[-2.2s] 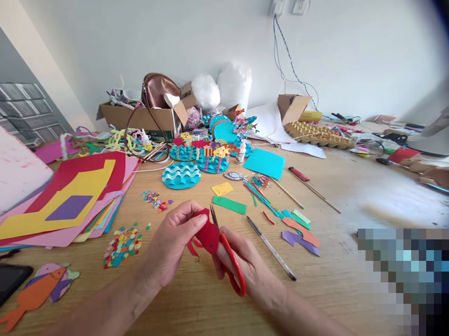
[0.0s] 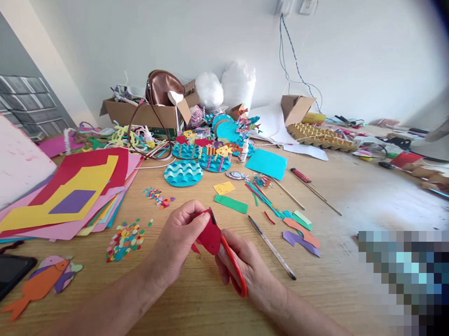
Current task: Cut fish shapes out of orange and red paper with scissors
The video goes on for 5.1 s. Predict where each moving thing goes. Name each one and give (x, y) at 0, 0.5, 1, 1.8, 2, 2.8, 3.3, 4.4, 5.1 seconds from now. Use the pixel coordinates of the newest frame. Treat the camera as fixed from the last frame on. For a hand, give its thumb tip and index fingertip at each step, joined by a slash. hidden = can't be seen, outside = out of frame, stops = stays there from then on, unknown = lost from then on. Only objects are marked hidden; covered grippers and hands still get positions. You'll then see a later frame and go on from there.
red paper fish cutout: (210, 234) (206, 235) (200, 236) (192, 220) (191, 218) (186, 217) (187, 214) (190, 211) (190, 211)
left hand: (211, 214)/(209, 226) (212, 213)/(210, 224) (209, 215)/(208, 223) (202, 215)/(200, 221) (201, 215)/(199, 220) (194, 218)/(194, 217) (193, 215)/(191, 209) (198, 214)/(192, 227) (197, 216)/(191, 227)
right hand: (213, 238)/(217, 261) (213, 238)/(224, 261) (212, 242)/(231, 263) (211, 245)/(226, 267) (210, 246)/(226, 267) (208, 253)/(225, 271) (209, 252)/(227, 272) stops

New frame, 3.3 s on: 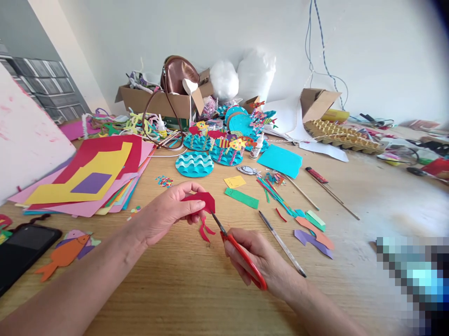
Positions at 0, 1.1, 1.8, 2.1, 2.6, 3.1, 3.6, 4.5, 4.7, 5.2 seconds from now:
red paper fish cutout: (201, 203) (205, 200) (205, 200) (205, 200) (206, 201) (206, 202) (204, 211) (212, 223) (211, 225) (212, 227)
left hand: (207, 204)/(205, 198) (213, 204)/(206, 216) (212, 205)/(205, 215) (212, 205)/(206, 216) (214, 206)/(208, 215) (211, 202)/(210, 208) (210, 207)/(208, 209) (218, 212)/(216, 221) (218, 212)/(217, 220) (218, 212)/(218, 224)

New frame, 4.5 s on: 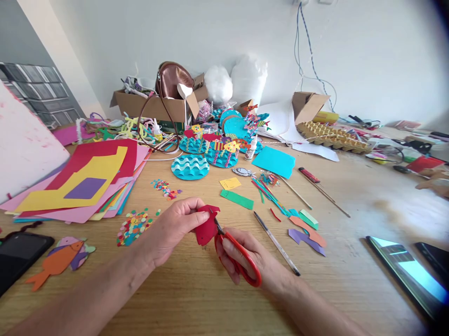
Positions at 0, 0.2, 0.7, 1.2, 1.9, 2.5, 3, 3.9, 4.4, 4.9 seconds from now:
red-handled scissors: (234, 250) (234, 251) (234, 251) (235, 252) (236, 252) (235, 253) (233, 254) (232, 259) (229, 260) (238, 234)
red paper fish cutout: (206, 225) (206, 227) (207, 229) (207, 229) (208, 228) (206, 229) (204, 233) (198, 238) (194, 242) (194, 235)
left hand: (213, 214)/(210, 223) (213, 214)/(212, 222) (213, 214)/(212, 226) (212, 214)/(211, 225) (211, 214)/(211, 225) (210, 215)/(206, 227) (211, 217)/(207, 229) (210, 224)/(203, 234) (207, 228)/(200, 236) (205, 227)/(197, 232)
right hand: (219, 239)/(228, 262) (218, 238)/(228, 261) (220, 239)/(228, 263) (218, 238)/(227, 262) (221, 238)/(229, 263) (220, 239)/(231, 264) (217, 241)/(230, 263) (214, 245)/(228, 267) (212, 247)/(229, 269) (225, 229)/(234, 245)

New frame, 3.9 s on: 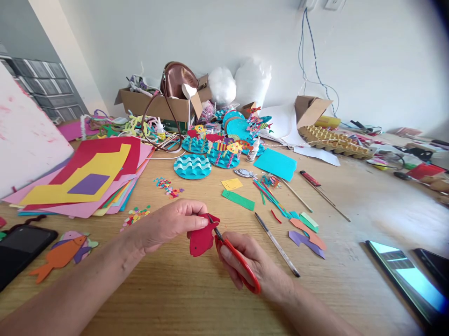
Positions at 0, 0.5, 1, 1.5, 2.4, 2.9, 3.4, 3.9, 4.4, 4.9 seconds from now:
red-handled scissors: (234, 258) (232, 258) (240, 233) (247, 218) (251, 205) (241, 206) (236, 240) (237, 249) stops
red paper fish cutout: (201, 236) (197, 240) (197, 233) (214, 239) (219, 211) (209, 203) (199, 193) (206, 192) stops
left hand: (213, 222)/(206, 232) (210, 227)/(203, 234) (208, 226)/(200, 230) (221, 242)/(220, 248) (205, 200)/(202, 210) (218, 209)/(221, 208) (208, 199)/(210, 203) (217, 197)/(219, 199) stops
right hand: (217, 243)/(230, 266) (215, 245)/(230, 268) (228, 228)/(236, 245) (228, 235)/(234, 226) (232, 217)/(239, 209) (220, 214)/(228, 208) (221, 223)/(228, 243) (219, 230)/(230, 253) (218, 230)/(233, 255) (217, 234)/(232, 254)

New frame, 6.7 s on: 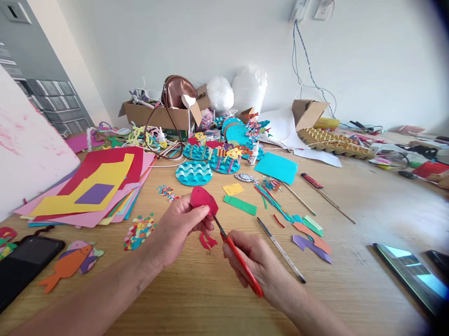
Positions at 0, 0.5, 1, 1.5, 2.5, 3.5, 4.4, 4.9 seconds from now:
red paper fish cutout: (203, 201) (204, 201) (203, 202) (201, 204) (202, 207) (202, 208) (204, 209) (203, 213)
left hand: (211, 208)/(213, 212) (210, 208)/(212, 213) (209, 209)/(211, 215) (207, 211)/(208, 217) (206, 214)/(209, 222) (205, 214)/(207, 220) (207, 215)/(211, 221) (204, 208)/(203, 212)

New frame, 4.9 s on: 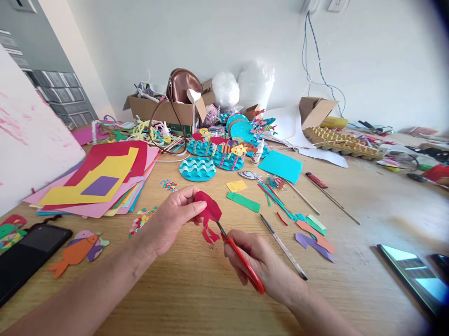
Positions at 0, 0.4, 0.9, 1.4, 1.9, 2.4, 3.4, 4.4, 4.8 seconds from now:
red paper fish cutout: (208, 207) (210, 212) (208, 214) (208, 214) (209, 215) (209, 214) (209, 217) (214, 219) (217, 221)
left hand: (209, 202)/(208, 207) (215, 211)/(211, 210) (214, 211)/(213, 216) (213, 212)/(214, 218) (213, 213)/(214, 218) (214, 213)/(214, 217) (212, 213)/(214, 219) (215, 212)/(213, 221) (218, 214)/(215, 226)

